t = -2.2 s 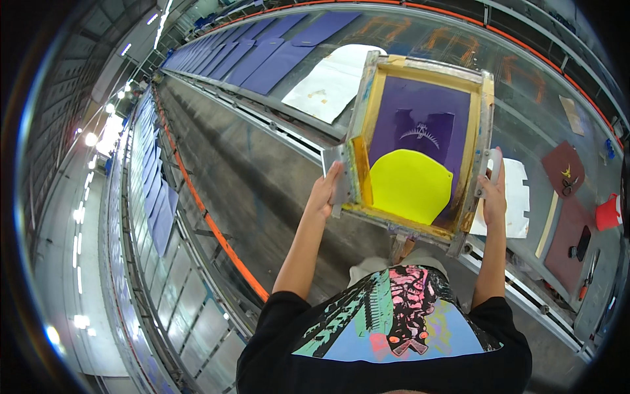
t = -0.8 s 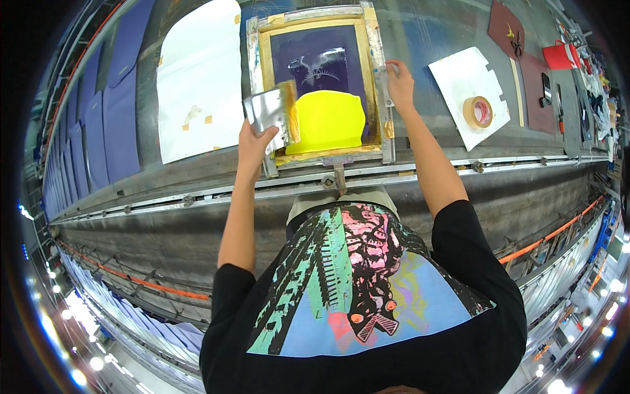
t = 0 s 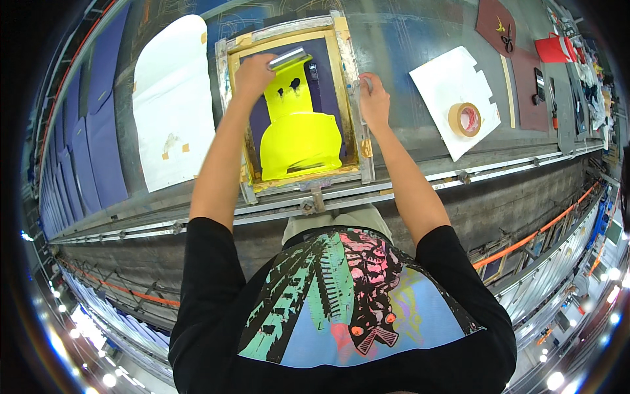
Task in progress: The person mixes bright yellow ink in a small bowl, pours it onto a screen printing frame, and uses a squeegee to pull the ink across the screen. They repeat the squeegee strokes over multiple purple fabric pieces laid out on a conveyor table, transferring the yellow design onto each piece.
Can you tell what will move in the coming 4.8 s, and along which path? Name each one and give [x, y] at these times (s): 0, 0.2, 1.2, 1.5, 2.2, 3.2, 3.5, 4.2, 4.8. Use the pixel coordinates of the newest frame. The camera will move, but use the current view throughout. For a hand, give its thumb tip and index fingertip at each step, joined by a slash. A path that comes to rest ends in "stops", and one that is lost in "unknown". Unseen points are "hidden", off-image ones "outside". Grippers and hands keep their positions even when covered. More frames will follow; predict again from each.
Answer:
screen printing frame: [294, 105] [294, 106] [294, 100] [293, 103] [293, 99] [134, 160] [119, 168] [123, 168] [127, 166]
metal-handled squeegee: [283, 61] [294, 100] [294, 113] [297, 74] [286, 73] [140, 189] [123, 193] [120, 202] [134, 192]
left hand: [270, 74]/[277, 65] [282, 109]/[293, 102] [281, 114]/[293, 105] [279, 82]/[291, 74] [274, 86]/[284, 70] [146, 203]/[137, 191] [127, 206]/[121, 194] [120, 210]/[118, 201] [128, 199]/[134, 185]
right hand: [364, 80]/[363, 76] [365, 82]/[365, 77] [366, 80]/[366, 77] [365, 81]/[364, 78] [365, 77]/[364, 75] [164, 114]/[164, 114] [140, 138]/[140, 136] [137, 148]/[139, 146] [140, 148]/[142, 144]

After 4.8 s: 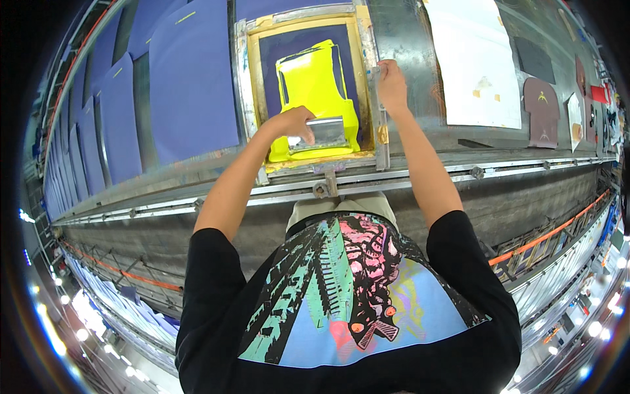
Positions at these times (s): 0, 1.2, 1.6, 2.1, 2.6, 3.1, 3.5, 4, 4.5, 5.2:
screen printing frame: [310, 87] [310, 86] [307, 86] [208, 108] [194, 117] [197, 117] [197, 116] [195, 116] [186, 120] [126, 150]
metal-handled squeegee: [316, 133] [312, 57] [317, 121] [231, 151] [183, 159] [191, 104] [197, 133] [193, 94] [194, 150] [132, 173]
left hand: [306, 144]/[308, 123] [293, 65]/[303, 57] [306, 131]/[318, 117] [224, 165]/[231, 146] [182, 175]/[184, 159] [182, 117]/[189, 105] [190, 140]/[197, 132] [183, 103]/[191, 92] [192, 160]/[194, 145] [133, 185]/[131, 173]
right hand: [383, 66]/[382, 62] [381, 68]/[381, 65] [384, 61]/[382, 59] [271, 71]/[272, 69] [241, 88]/[244, 84] [245, 89]/[247, 86] [246, 90]/[249, 87] [244, 91]/[247, 88] [236, 83]/[239, 80] [146, 132]/[149, 128]

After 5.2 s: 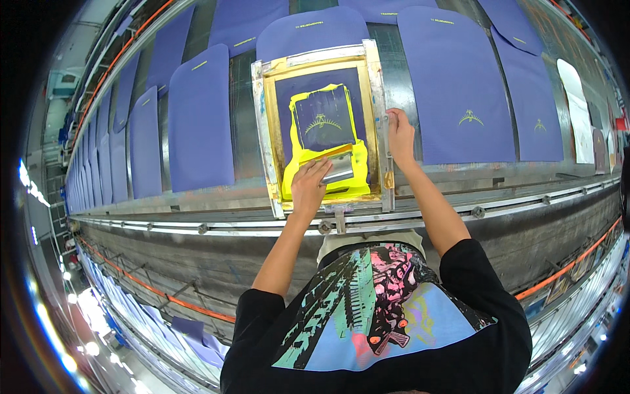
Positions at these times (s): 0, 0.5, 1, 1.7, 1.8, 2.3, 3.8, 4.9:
screen printing frame: [322, 128] [320, 131] [320, 128] [323, 127] [322, 130] [242, 139] [209, 149] [195, 154]
metal-handled squeegee: [328, 164] [321, 162] [318, 136] [323, 136] [323, 153] [251, 173] [205, 167] [203, 185]
left hand: [319, 183]/[330, 162] [311, 174]/[325, 159] [310, 145]/[322, 134] [312, 142]/[325, 132] [314, 161]/[327, 150] [245, 187]/[252, 170] [201, 170]/[206, 163] [202, 193]/[204, 181]
right hand: [392, 115]/[390, 112] [387, 117]/[386, 114] [386, 117]/[385, 116] [387, 116]/[386, 114] [387, 114]/[386, 113] [301, 111]/[300, 109] [248, 134]/[251, 133] [234, 129]/[237, 126]

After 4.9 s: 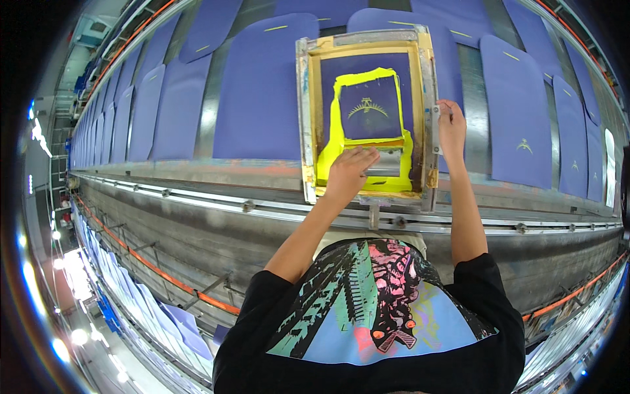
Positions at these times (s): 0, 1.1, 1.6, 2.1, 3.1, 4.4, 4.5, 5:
screen printing frame: [367, 116] [368, 120] [370, 118] [369, 120] [226, 122] [228, 125] [227, 123] [217, 122]
metal-handled squeegee: [373, 160] [372, 94] [370, 141] [373, 119] [224, 150] [227, 101] [229, 89] [217, 149]
left hand: [363, 170]/[379, 155] [355, 106]/[368, 97] [358, 136]/[370, 128] [357, 122]/[371, 117] [219, 163]/[225, 148] [218, 110]/[226, 100] [218, 94]/[228, 87] [214, 158]/[218, 146]
right hand: [443, 107]/[439, 105] [437, 117]/[434, 116] [438, 119]/[435, 118] [437, 119]/[434, 118] [276, 106]/[277, 107] [278, 110]/[279, 109] [276, 108]/[277, 107] [266, 98]/[270, 98]

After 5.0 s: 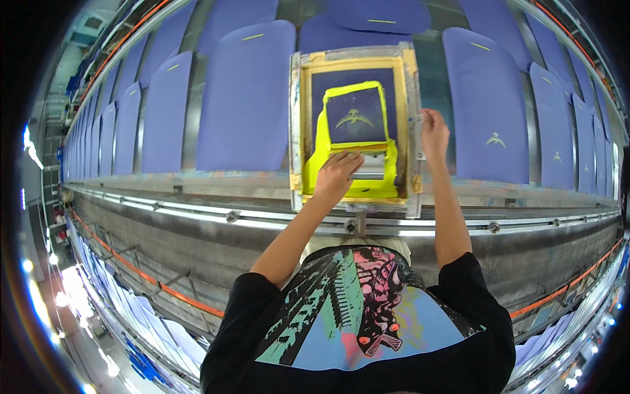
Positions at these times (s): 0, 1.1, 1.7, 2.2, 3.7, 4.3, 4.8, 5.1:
screen printing frame: [355, 128] [253, 135] [251, 135] [248, 134] [227, 130] [237, 132] stops
metal-handled squeegee: [358, 162] [236, 166] [242, 181] [249, 112] [233, 160] [230, 177] [239, 119] [238, 134]
left hand: [350, 173]/[363, 159] [224, 180]/[230, 163] [233, 193]/[242, 181] [236, 116]/[247, 107] [227, 172]/[233, 158] [222, 185]/[231, 174] [228, 125]/[238, 119] [227, 140]/[236, 130]
right hand: [426, 113]/[424, 112] [302, 118]/[302, 114] [306, 119]/[306, 116] [303, 118]/[304, 117] [284, 114]/[285, 112] [293, 118]/[294, 117] stops

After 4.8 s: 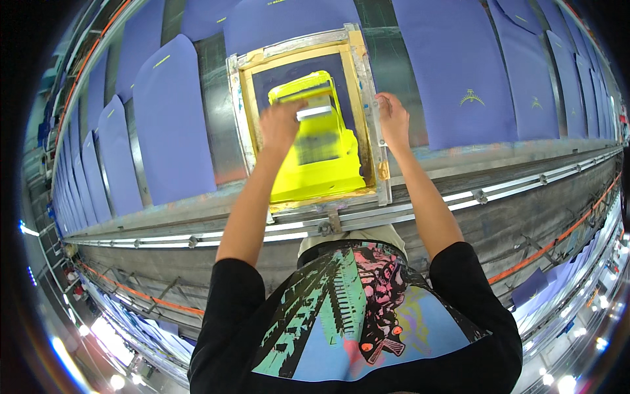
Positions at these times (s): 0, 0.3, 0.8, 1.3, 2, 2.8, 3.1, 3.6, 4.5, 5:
metal-handled squeegee: [306, 104] [311, 124] [312, 140] [319, 162] [313, 180] [306, 144] [295, 80] [316, 161] [311, 176] [297, 82]
left hand: [293, 114]/[304, 105] [297, 133]/[307, 119] [301, 146]/[315, 138] [311, 178]/[321, 156] [304, 197]/[315, 178] [295, 148]/[308, 136] [280, 85]/[290, 77] [306, 172]/[317, 155] [303, 193]/[314, 175] [283, 94]/[293, 78]

